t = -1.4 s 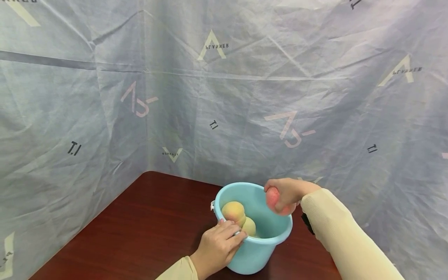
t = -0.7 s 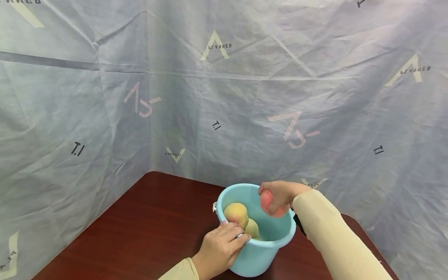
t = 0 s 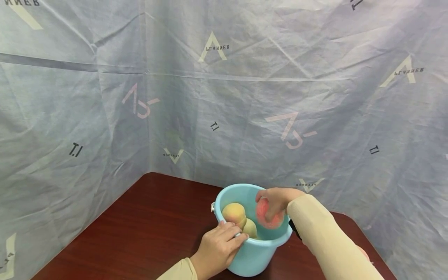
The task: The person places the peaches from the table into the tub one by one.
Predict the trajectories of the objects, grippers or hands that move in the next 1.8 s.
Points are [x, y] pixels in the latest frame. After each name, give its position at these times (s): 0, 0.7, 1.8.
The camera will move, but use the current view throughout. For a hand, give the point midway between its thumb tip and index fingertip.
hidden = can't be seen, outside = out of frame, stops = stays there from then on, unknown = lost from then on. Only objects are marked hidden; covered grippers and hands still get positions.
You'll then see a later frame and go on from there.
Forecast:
pink-red peach: [270, 213] [262, 227] [262, 227]
right hand: [263, 213] [276, 209] [311, 236]

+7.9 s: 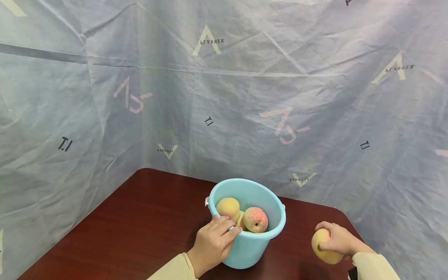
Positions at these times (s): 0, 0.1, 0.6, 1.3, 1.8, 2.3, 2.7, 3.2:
yellow peach with red blush: [326, 246] [327, 244] [322, 226] [310, 206] [294, 197] [275, 196] [262, 195] hidden
right hand: [320, 239] [320, 237] [315, 222] [303, 204] [286, 196] [267, 195] [254, 194] unknown

